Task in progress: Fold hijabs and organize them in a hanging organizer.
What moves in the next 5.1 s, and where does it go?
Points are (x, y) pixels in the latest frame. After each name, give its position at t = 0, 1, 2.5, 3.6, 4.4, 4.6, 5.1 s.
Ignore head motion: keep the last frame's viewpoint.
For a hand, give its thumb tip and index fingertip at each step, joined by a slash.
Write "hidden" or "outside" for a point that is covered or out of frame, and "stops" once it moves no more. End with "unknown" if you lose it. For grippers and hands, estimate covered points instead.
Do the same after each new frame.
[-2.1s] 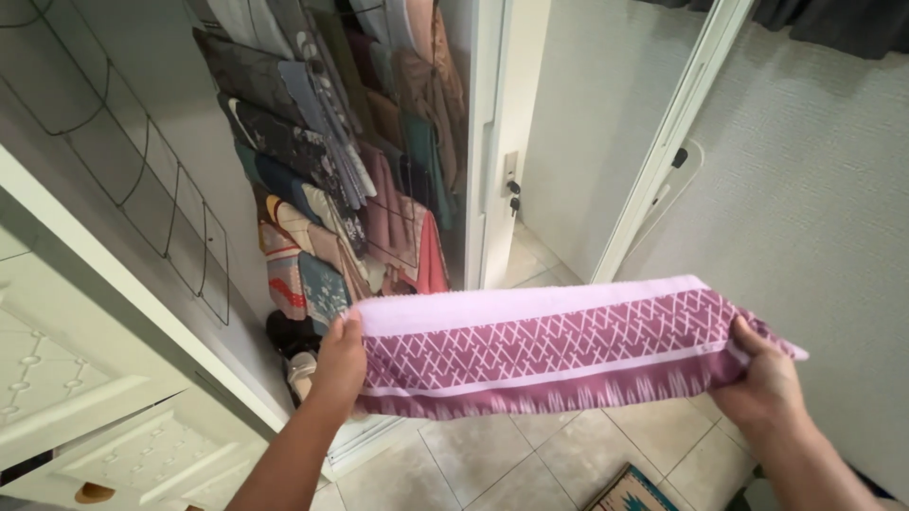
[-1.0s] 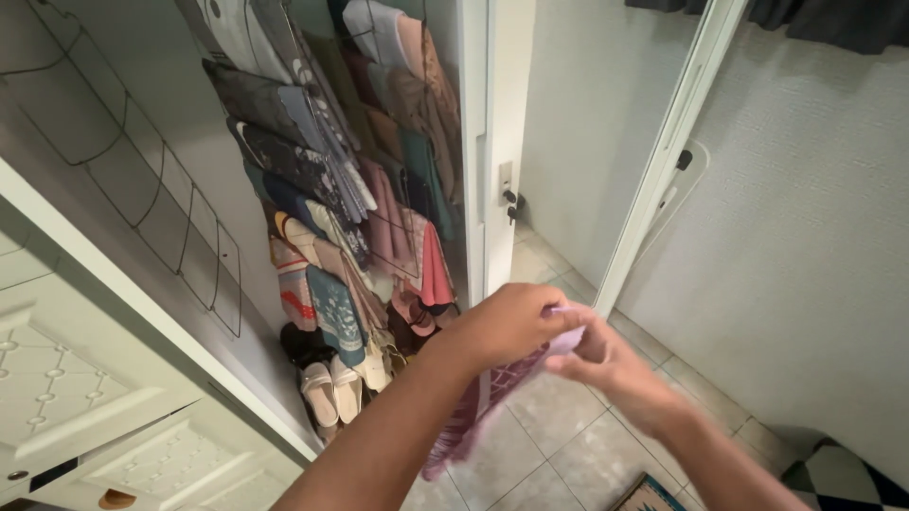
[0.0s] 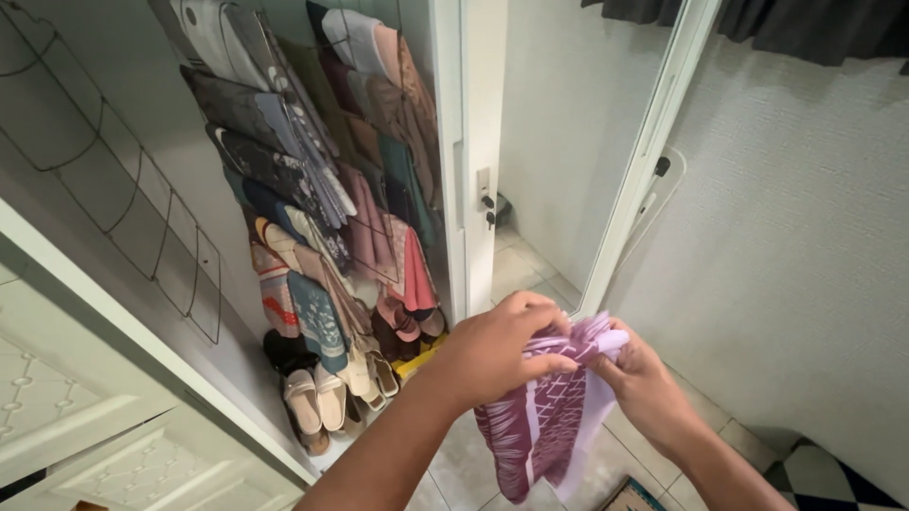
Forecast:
purple patterned hijab: (547, 412) (536, 416) (449, 385) (359, 341) (364, 313) (369, 307) (357, 323)
wire hanging organizer with patterned hijabs: (277, 182) (277, 182) (277, 182) (277, 182) (277, 182) (303, 212) (285, 219)
left hand: (567, 369)/(557, 332) (508, 367)/(502, 343) (461, 308)/(470, 314) (330, 309)/(339, 294) (335, 364)/(339, 347) (330, 357)/(334, 339) (343, 383)/(340, 382)
right hand: (587, 351)/(572, 337) (579, 354)/(554, 342) (487, 331)/(475, 323) (380, 299)/(373, 287) (384, 296)/(375, 287) (394, 292)/(384, 279) (379, 305)/(368, 300)

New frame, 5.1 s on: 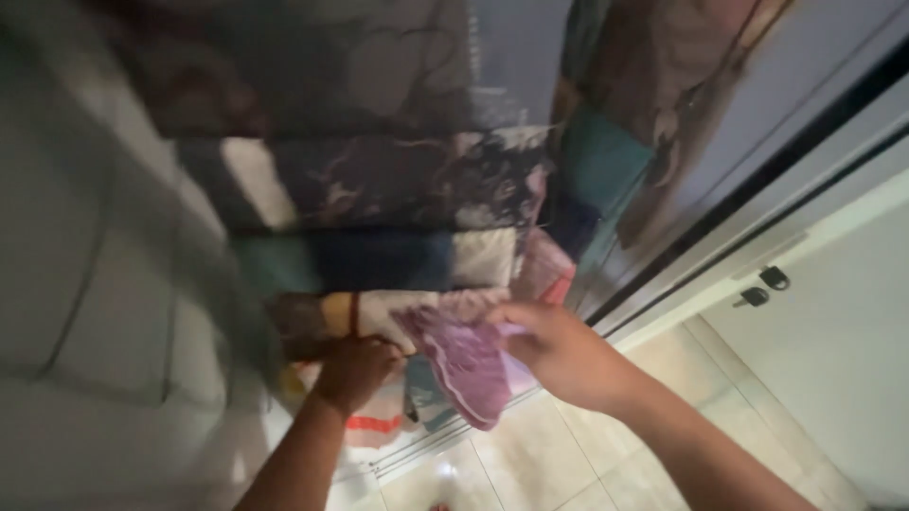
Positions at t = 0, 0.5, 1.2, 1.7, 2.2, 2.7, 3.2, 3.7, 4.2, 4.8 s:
purple patterned hijab: (466, 363) (394, 385) (412, 356) (413, 407) (418, 414) (455, 447) (414, 415) (405, 442) (401, 454) (412, 436)
wire hanging organizer with patterned hijabs: (384, 199) (346, 187) (342, 201) (344, 243) (351, 235) (346, 246) (332, 256) (322, 253) (317, 267) (337, 258)
left hand: (397, 367)/(394, 365) (376, 364)/(379, 345) (393, 376)/(391, 354) (382, 361)/(353, 333) (373, 369)/(356, 331) (374, 326)/(339, 323) (376, 348)/(331, 327) (355, 351)/(335, 345) (358, 393)/(332, 366) (386, 497)/(375, 476)
right hand: (501, 342)/(484, 328) (412, 285)/(388, 281) (436, 228)/(417, 210) (457, 327)/(445, 301) (465, 408)/(454, 384) (452, 368)/(443, 363) (434, 377)/(428, 367) (454, 425)/(463, 390) (405, 417)/(394, 368) (415, 395)/(404, 356)

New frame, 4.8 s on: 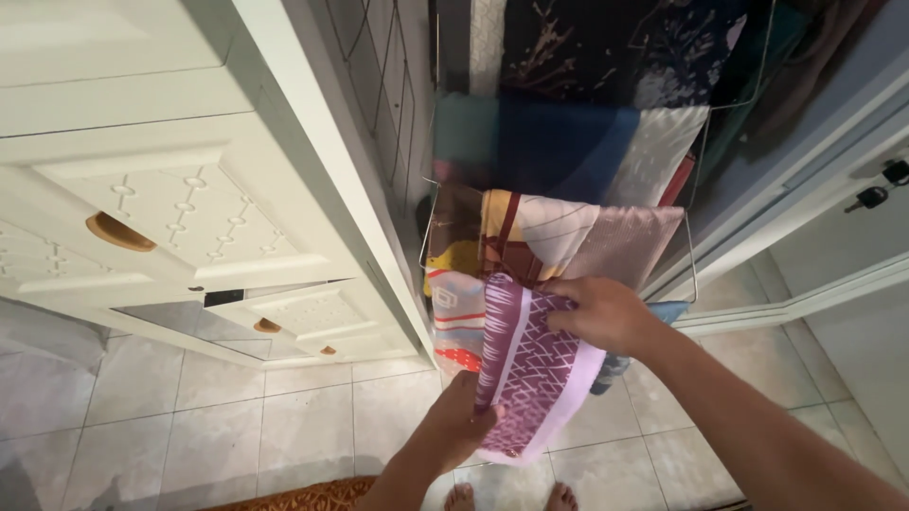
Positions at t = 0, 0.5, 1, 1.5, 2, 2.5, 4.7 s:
purple patterned hijab: (534, 366) (532, 371) (541, 350) (554, 369) (548, 360) (568, 354) (537, 375)
left hand: (499, 412)/(488, 395) (529, 308)/(507, 305) (530, 300)/(504, 296) (538, 299)/(513, 296) (537, 325)/(511, 306) (551, 341)/(524, 308) unknown
right hand: (551, 326)/(542, 293) (556, 344)/(553, 315) (569, 363)/(575, 334) (581, 324)/(564, 320) (576, 377)/(562, 370) (638, 312)/(647, 277) (532, 319)/(548, 282)

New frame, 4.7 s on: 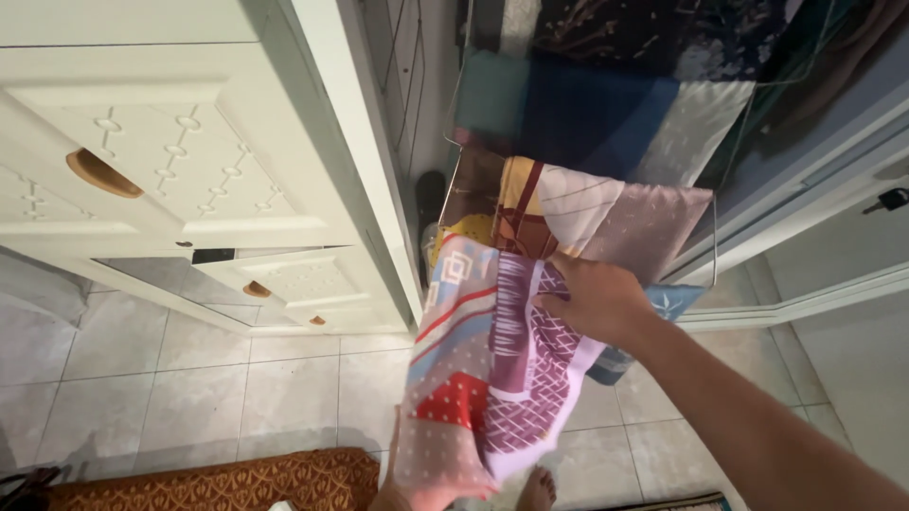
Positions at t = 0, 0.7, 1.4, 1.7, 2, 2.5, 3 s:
purple patterned hijab: (537, 362) (530, 349) (537, 346) (534, 323) (526, 309) (517, 250) (517, 250)
wire hanging organizer with patterned hijabs: (596, 121) (595, 121) (603, 121) (588, 118) (572, 122) (581, 94) (572, 57)
right hand: (537, 305)/(554, 268) (528, 309)/(545, 272) (537, 303)/(551, 284) (586, 315)/(589, 285) (602, 318)/(595, 288) (581, 286)/(571, 243) (587, 310)/(585, 265)

